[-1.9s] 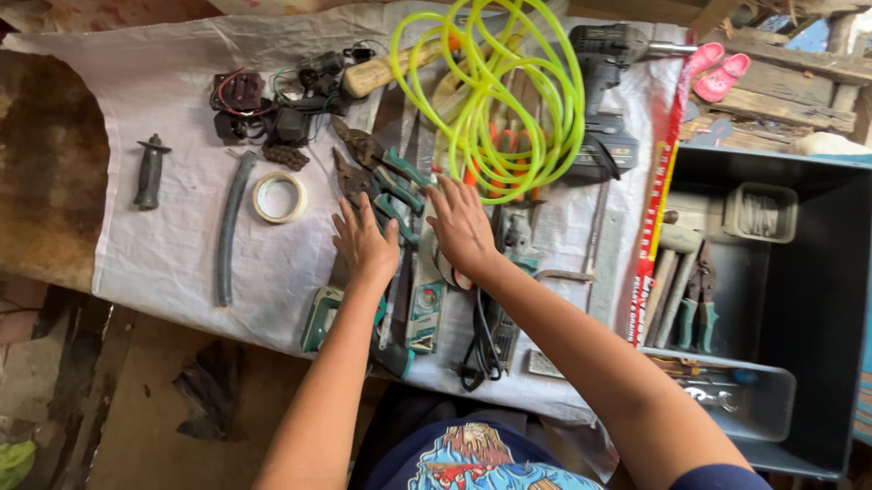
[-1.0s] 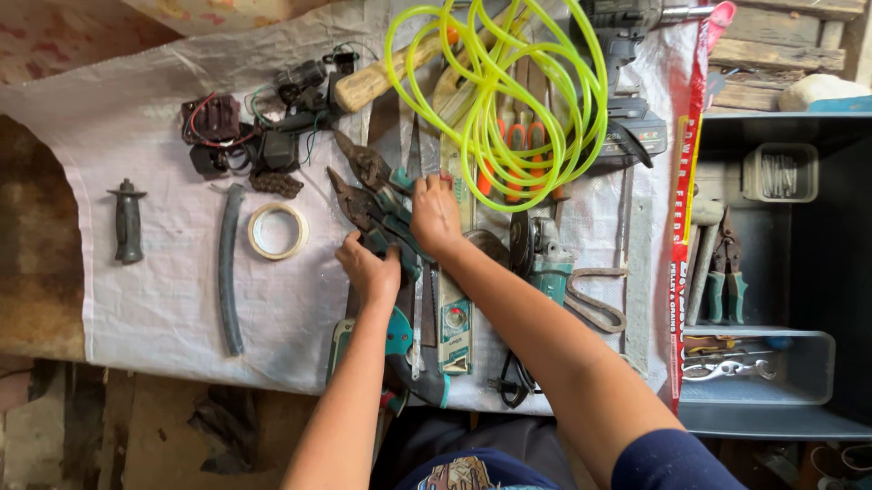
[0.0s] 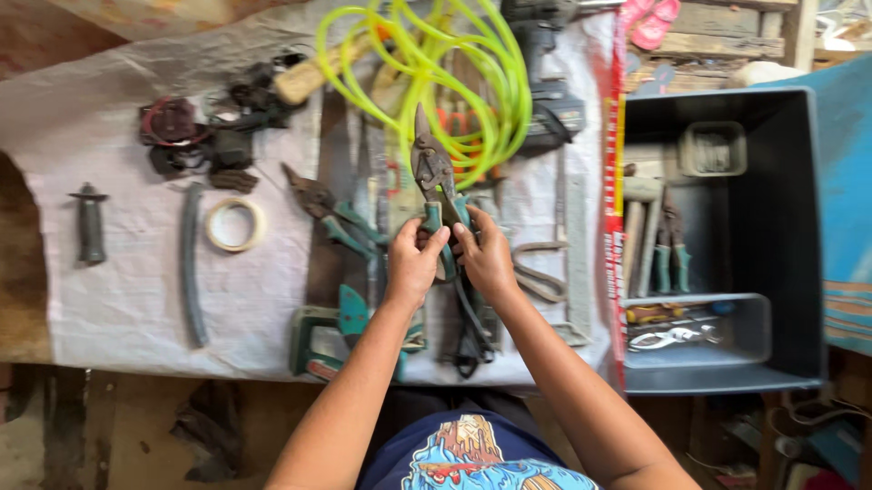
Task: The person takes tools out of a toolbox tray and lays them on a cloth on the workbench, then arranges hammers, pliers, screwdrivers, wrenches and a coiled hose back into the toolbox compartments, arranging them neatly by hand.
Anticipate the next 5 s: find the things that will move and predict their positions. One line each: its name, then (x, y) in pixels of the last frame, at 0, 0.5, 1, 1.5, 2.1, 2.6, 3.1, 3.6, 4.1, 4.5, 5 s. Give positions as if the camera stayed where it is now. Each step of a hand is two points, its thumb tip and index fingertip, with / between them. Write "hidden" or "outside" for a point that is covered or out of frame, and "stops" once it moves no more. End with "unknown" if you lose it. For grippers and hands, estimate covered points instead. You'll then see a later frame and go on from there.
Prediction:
teal-handled tin snips: (436, 184) (588, 193) (682, 215) (672, 213) (663, 215) (681, 258) stops
teal-handled tin snips: (327, 211) (327, 211) (327, 211) (327, 211) (327, 211) (327, 211) (327, 211) (327, 211) (327, 211) (319, 246) (323, 253)
left hand: (446, 230)/(440, 224) (572, 239)/(556, 226) (641, 269)/(633, 240) (627, 266)/(620, 245) (620, 267)/(611, 248) (636, 260)/(631, 218) (603, 232)/(580, 189) (472, 253)/(442, 215) (350, 258)/(322, 242) (342, 277)/(308, 268) (343, 275)/(339, 280)
right hand: (455, 225)/(464, 207) (573, 236)/(586, 223) (674, 250)/(685, 238) (683, 239)/(678, 234) (667, 248)/(668, 237) (658, 221)/(694, 210) (619, 210)/(663, 181) (470, 236)/(493, 188) (376, 279)/(380, 231) (362, 284)/(352, 252) (363, 286)/(354, 258)

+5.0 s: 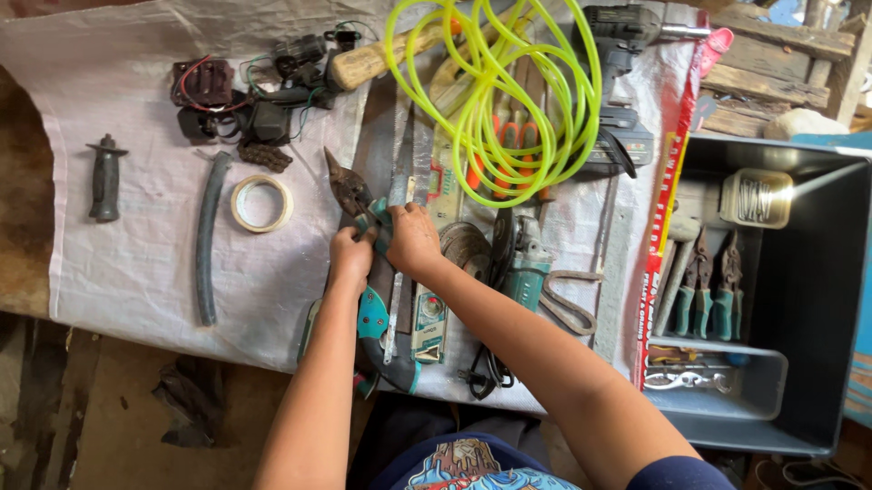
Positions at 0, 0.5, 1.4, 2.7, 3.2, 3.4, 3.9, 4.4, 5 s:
teal-handled tin snips: (357, 201) (435, 184) (709, 250) (725, 230) (726, 230) (725, 230) (728, 230) (719, 229) (712, 227)
left hand: (375, 228)/(369, 233) (446, 230)/(436, 220) (677, 293)/(686, 257) (657, 285)/(661, 258) (648, 283)/(647, 258) (643, 283)/(644, 260) (640, 283)/(639, 261) (642, 283)/(639, 262) (637, 285)/(633, 265)
right hand: (395, 241)/(391, 210) (460, 230)/(476, 210) (694, 273)/(701, 263) (700, 249)/(714, 250) (698, 254)/(715, 252) (697, 253)/(715, 252) (698, 253)/(713, 253) (676, 252)/(694, 253) (668, 244)/(681, 252)

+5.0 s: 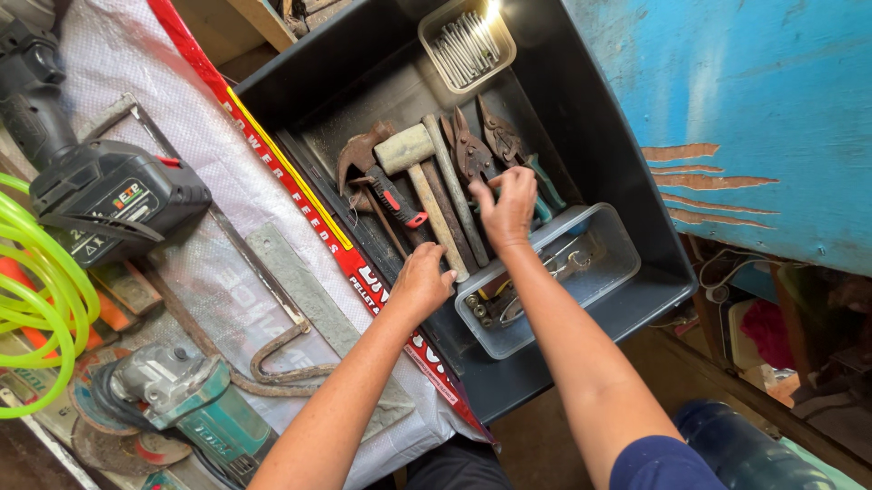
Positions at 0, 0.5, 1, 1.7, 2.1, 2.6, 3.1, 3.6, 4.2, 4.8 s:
teal-handled tin snips: (512, 150) (508, 156) (506, 162) (520, 185) stops
teal-handled tin snips: (477, 163) (486, 182) stops
coiled neon yellow-green hose: (34, 293) (34, 293) (34, 293) (34, 293) (34, 293) (34, 293) (34, 293) (34, 293) (34, 293) outside
left hand: (455, 275)/(442, 248) (456, 276)/(445, 252) (458, 278)/(446, 253) (457, 277)/(444, 250) (458, 278)/(445, 250) (459, 276)/(444, 225) (423, 269)/(381, 209) (196, 426)/(89, 394) (93, 465)/outside (25, 350)/outside
right hand: (474, 188)/(494, 188) (509, 176)/(524, 149) (512, 168)/(518, 155) (494, 212)/(511, 182) (507, 214)/(506, 183) (487, 214)/(504, 179) (420, 218)/(451, 165) (207, 383)/(188, 320) (160, 351)/(194, 300) (138, 314)/(166, 295)

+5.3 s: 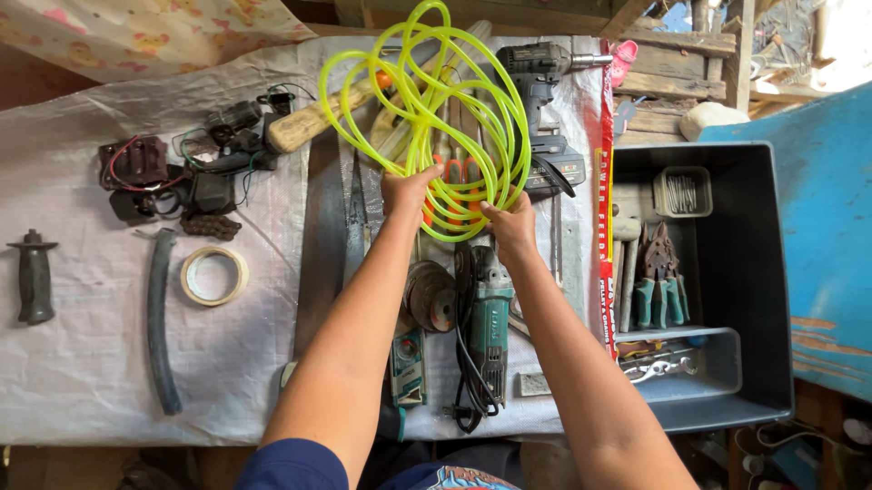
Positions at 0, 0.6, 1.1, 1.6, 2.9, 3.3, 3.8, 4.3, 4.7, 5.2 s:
coiled neon yellow-green hose: (436, 125) (423, 122) (471, 149) (480, 197) (695, 189) (742, 190) (652, 156) (627, 150) (634, 146) (635, 159)
left hand: (439, 169)/(420, 164) (427, 157)/(427, 166) (459, 182)/(460, 177) (496, 206)/(485, 212) (701, 208)/(705, 166) (727, 171)/(740, 152) (650, 153)/(654, 132) (628, 147)/(640, 117) (606, 127)/(656, 114) (601, 140)/(599, 133)
right hand: (482, 202)/(497, 184) (487, 196)/(497, 178) (527, 204)/(526, 187) (504, 242)/(509, 211) (644, 207)/(690, 191) (712, 175)/(725, 168) (640, 163)/(644, 156) (617, 166)/(604, 168) (608, 158)/(599, 173) (605, 174)/(611, 174)

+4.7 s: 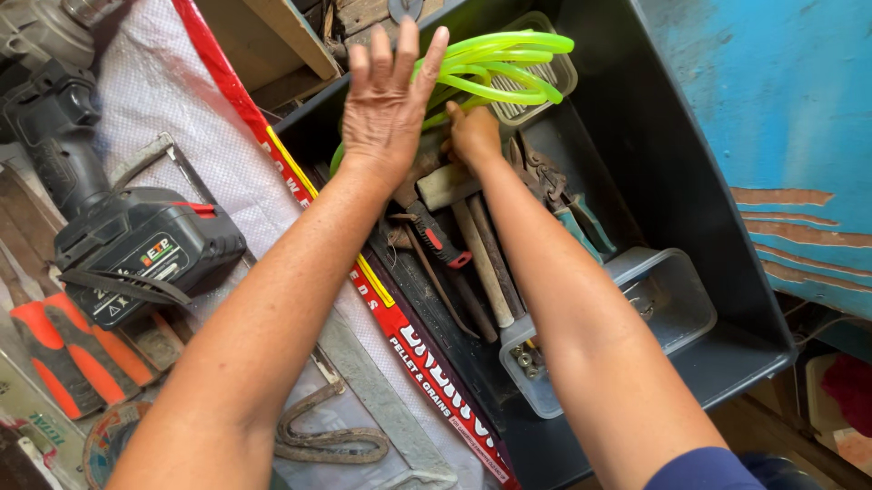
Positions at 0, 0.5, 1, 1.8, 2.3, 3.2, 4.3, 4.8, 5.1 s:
coiled neon yellow-green hose: (463, 82) (474, 103) (463, 96) (466, 91) (428, 147) stops
left hand: (380, 90)/(440, 27) (389, 112)/(381, 100) (391, 108)/(379, 73) (430, 152)/(424, 55) (473, 198)/(440, 101) (310, 443)/(181, 361) outside outside outside
right hand: (449, 107)/(451, 134) (439, 153)/(451, 145) (482, 85)/(553, 31) (518, 119)/(574, 49) (528, 117)/(594, 59) (410, 245)/(493, 144) outside outside/(97, 448) (125, 454)/(149, 411)

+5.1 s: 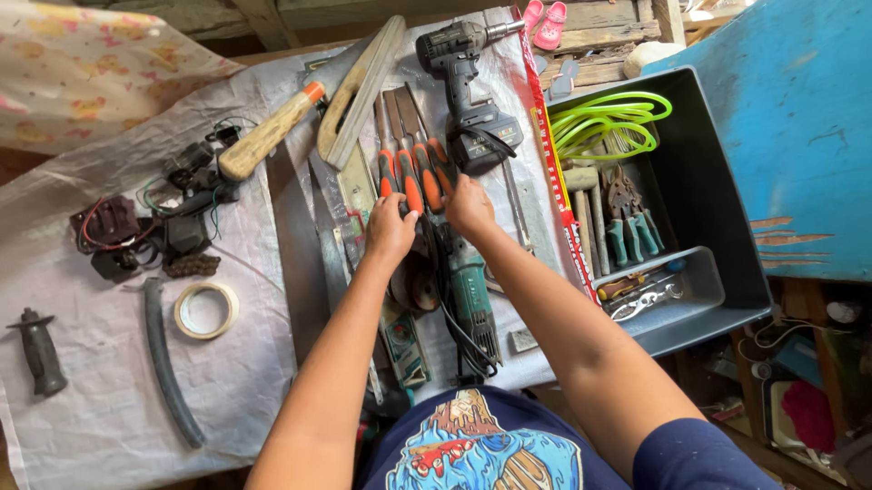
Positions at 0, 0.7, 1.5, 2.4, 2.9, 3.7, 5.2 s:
thin file with orange and grey handle: (421, 157) (410, 149) (386, 185) (442, 174) (501, 186) (598, 204) (607, 204)
file with orange and grey handle: (436, 151) (426, 155) (409, 172) (459, 183) (520, 197) (635, 214) (640, 187)
left hand: (414, 214)/(401, 198) (417, 174)/(416, 175) (393, 195)/(405, 188) (484, 218)/(462, 187) (521, 211)/(517, 200) (610, 219)/(610, 225) (618, 215)/(618, 217)
right hand: (445, 198)/(460, 184) (436, 174)/(441, 173) (421, 208)/(419, 205) (465, 242)/(467, 207) (522, 244)/(525, 215) (644, 241)/(645, 224) (645, 202)/(651, 197)

